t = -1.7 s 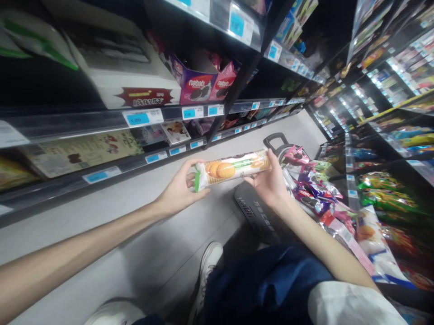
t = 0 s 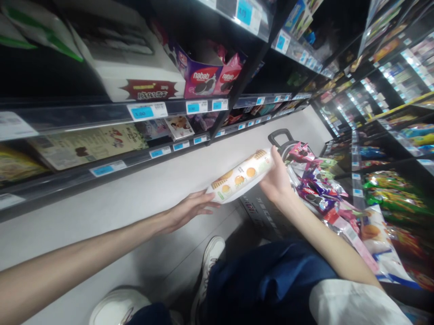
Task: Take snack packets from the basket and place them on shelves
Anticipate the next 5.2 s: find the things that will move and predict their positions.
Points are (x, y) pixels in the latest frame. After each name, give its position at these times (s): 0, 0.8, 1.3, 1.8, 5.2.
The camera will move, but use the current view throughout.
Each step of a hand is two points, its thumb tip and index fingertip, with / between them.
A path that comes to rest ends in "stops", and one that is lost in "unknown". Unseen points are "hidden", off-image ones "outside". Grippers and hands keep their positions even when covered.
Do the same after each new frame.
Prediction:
white biscuit packet with green ends: (240, 177) (228, 185) (227, 184) (227, 187) (215, 255)
left hand: (215, 195)/(221, 196) (220, 194)/(229, 185) (217, 175)/(227, 190) (224, 192)/(228, 192) unknown
right hand: (273, 144)/(263, 152) (259, 149)/(253, 157) (258, 149)/(251, 155) (256, 149)/(251, 155) (198, 241)/(195, 247)

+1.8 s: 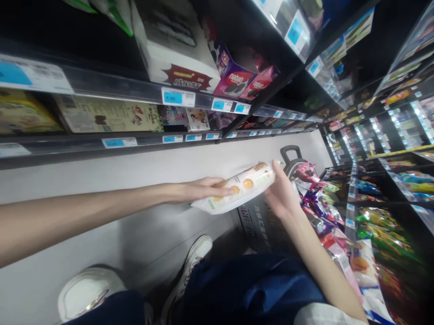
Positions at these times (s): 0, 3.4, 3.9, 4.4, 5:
white biscuit packet with green ends: (236, 189) (220, 253) (219, 253) (212, 235) (238, 179)
right hand: (273, 159)/(265, 163) (207, 235)/(200, 240) (207, 237)/(200, 244) (215, 210)/(213, 216) (239, 173)/(237, 168)

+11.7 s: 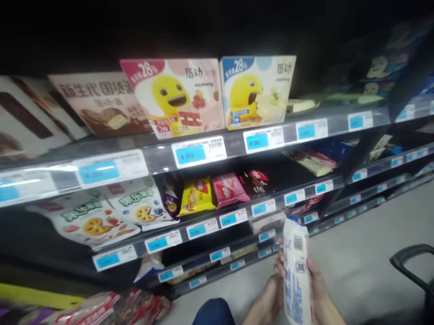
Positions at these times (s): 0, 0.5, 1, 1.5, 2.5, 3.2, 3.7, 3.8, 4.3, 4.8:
white biscuit packet with blue ends: (296, 271) (310, 251) (328, 257) (321, 256) (316, 258) (313, 258) (312, 257) stops
left hand: (287, 268)/(300, 277) (304, 263)/(301, 259) (315, 287)/(311, 256) (304, 269)/(292, 247) (291, 264)/(286, 248) (284, 261)/(284, 247) (281, 261)/(284, 247) (281, 260)/(284, 247) (281, 260)/(284, 247) (279, 263)/(283, 246)
right hand: (307, 259)/(286, 247) (306, 236)/(308, 232) (350, 248)/(335, 245) (348, 249)/(333, 247) (330, 248)/(333, 248) (347, 250)/(345, 251) (346, 251)/(343, 251) (346, 250)/(344, 251) (345, 249)/(343, 250) (342, 250)/(339, 250)

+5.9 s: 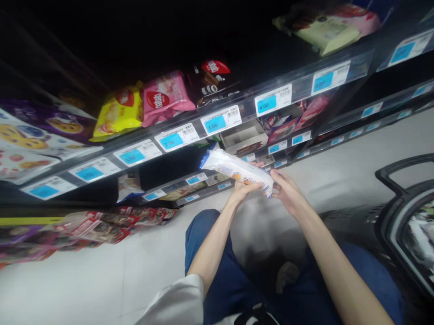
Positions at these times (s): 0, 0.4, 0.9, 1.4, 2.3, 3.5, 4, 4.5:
white biscuit packet with blue ends: (237, 169) (249, 169) (240, 176) (239, 177) (241, 194) (231, 207) (227, 194) (214, 206)
left hand: (263, 184)/(258, 166) (260, 184)/(259, 163) (249, 180)/(251, 164) (247, 184)/(250, 163) (166, 185)/(157, 174) (150, 153)/(147, 148) (247, 240)/(224, 213) (238, 233)/(201, 212)
right hand: (270, 171)/(271, 171) (262, 186)/(271, 166) (263, 190)/(263, 175) (265, 189)/(265, 171) (243, 221)/(241, 207) (231, 227)/(232, 217) (233, 218)/(236, 197) (231, 233)/(225, 212)

